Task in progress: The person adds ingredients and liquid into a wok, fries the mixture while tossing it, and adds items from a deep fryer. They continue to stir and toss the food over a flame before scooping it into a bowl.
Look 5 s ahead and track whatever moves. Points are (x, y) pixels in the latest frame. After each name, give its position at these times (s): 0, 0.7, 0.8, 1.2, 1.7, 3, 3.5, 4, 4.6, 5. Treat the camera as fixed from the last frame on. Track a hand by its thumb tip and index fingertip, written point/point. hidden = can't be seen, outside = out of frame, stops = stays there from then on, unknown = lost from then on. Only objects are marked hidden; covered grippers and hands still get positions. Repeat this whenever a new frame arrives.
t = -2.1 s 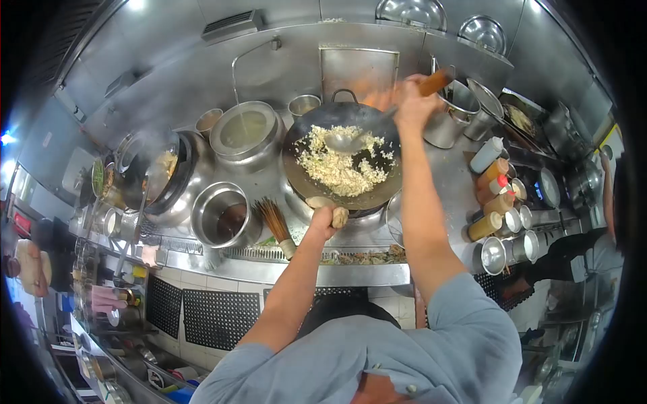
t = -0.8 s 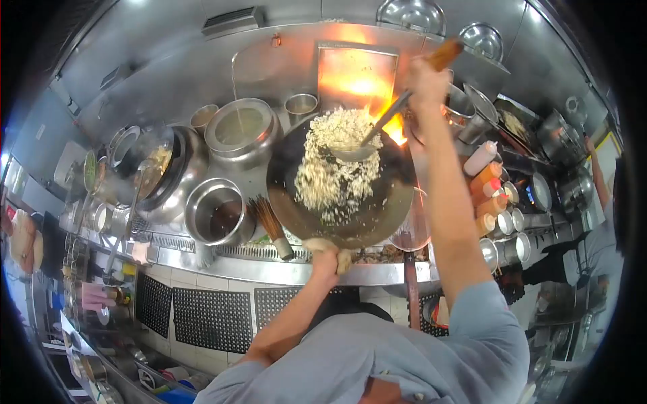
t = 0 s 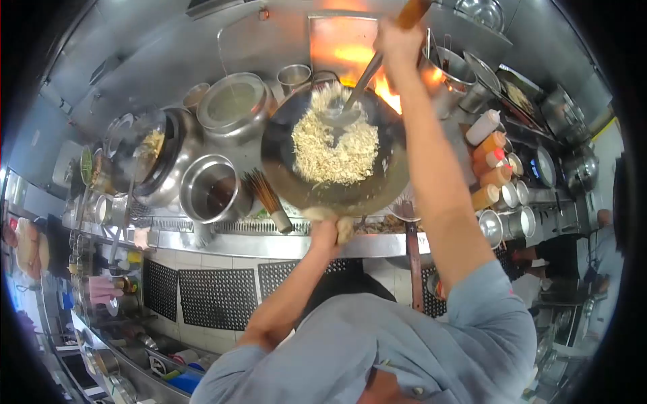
large black wok: (337, 151) (329, 125) (328, 144) (337, 150) (333, 133) (337, 135) (339, 142) (343, 146) stops
metal ladle with wooden handle: (366, 77) (367, 128) (362, 111) (366, 86) (366, 105) (367, 170) (389, 168) (378, 167) (393, 186) (392, 174)
beige folded cloth: (332, 221) (323, 179) (328, 204) (328, 209) (326, 194) (326, 188) (327, 201) (337, 219) (330, 206) (333, 218)
left hand: (334, 203)/(338, 206) (329, 176)/(336, 177) (333, 187)/(339, 187) (330, 191)/(334, 190) (330, 190)/(336, 189) (330, 189)/(334, 187) (332, 189)/(339, 188) (339, 201)/(346, 200) (335, 199)/(339, 200) (333, 200)/(343, 201)
right hand: (379, 25)/(381, 27) (395, 84)/(397, 85) (386, 67)/(388, 67) (378, 20)/(382, 29) (393, 51)/(400, 48) (394, 211)/(380, 210) (405, 212)/(395, 210) (395, 208)/(387, 207) (417, 231)/(412, 198) (407, 208)/(407, 186)

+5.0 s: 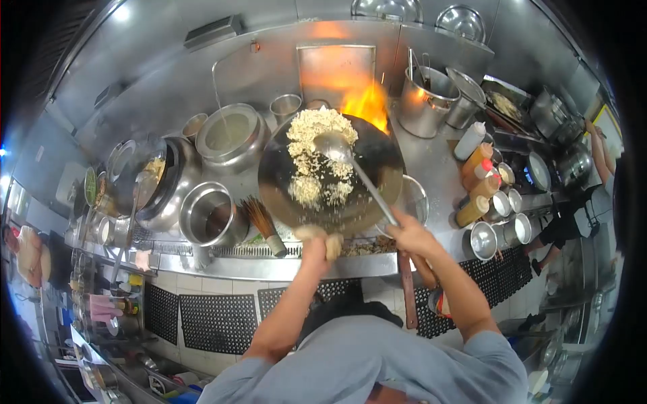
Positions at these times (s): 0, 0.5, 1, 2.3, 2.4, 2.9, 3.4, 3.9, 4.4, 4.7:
large black wok: (332, 172) (334, 165) (332, 176) (171, 381) (174, 384) (178, 375) (188, 384) (186, 388) (170, 376) (172, 381)
metal ladle with wooden handle: (374, 194) (359, 207) (338, 237) (177, 370) (167, 375) outside outside (162, 394) (161, 352) (165, 348)
beige folded cloth: (321, 239) (307, 210) (302, 235) (215, 401) (214, 402) (217, 387) (224, 394) (222, 398) (200, 390) (220, 399)
left hand: (321, 222)/(331, 223) (311, 209)/(311, 204) (311, 231)/(316, 232) (214, 398)/(207, 392) (211, 398)/(204, 394) (214, 387)/(210, 382) (220, 393)/(218, 389) (218, 397)/(214, 392) (202, 388)/(205, 388) (210, 396)/(210, 393)
right hand: (390, 225)/(391, 204) (376, 221)/(365, 219) (378, 266)/(366, 263) (189, 362)/(188, 368) (177, 369)/(178, 373) outside outside (181, 384)/(170, 384) (187, 357)/(175, 348) (191, 357)/(182, 348)

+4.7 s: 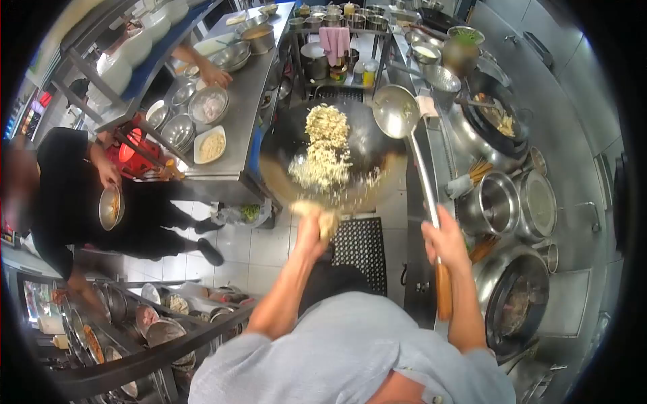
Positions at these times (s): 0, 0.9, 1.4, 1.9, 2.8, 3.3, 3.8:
large black wok: (334, 154) (340, 155) (346, 184) (331, 157) (287, 167) (280, 164) (385, 152)
metal ladle with wooden handle: (425, 182) (386, 203) (365, 208) (345, 187) (225, 138) (235, 136) (393, 202)
beige folded cloth: (317, 216) (319, 221) (305, 221) (311, 187) (277, 218) (266, 212) (287, 203)
left hand: (320, 203)/(326, 204) (328, 219)/(313, 204) (310, 219)/(313, 214) (317, 192)/(304, 187) (280, 217)/(277, 204) (270, 209)/(265, 196) (302, 212)/(305, 196)
right hand: (425, 223)/(424, 204) (385, 228)/(383, 217) (380, 228)/(367, 221) (356, 210)/(346, 202) (236, 150)/(235, 146) (266, 155)/(253, 136) (388, 271)/(408, 243)

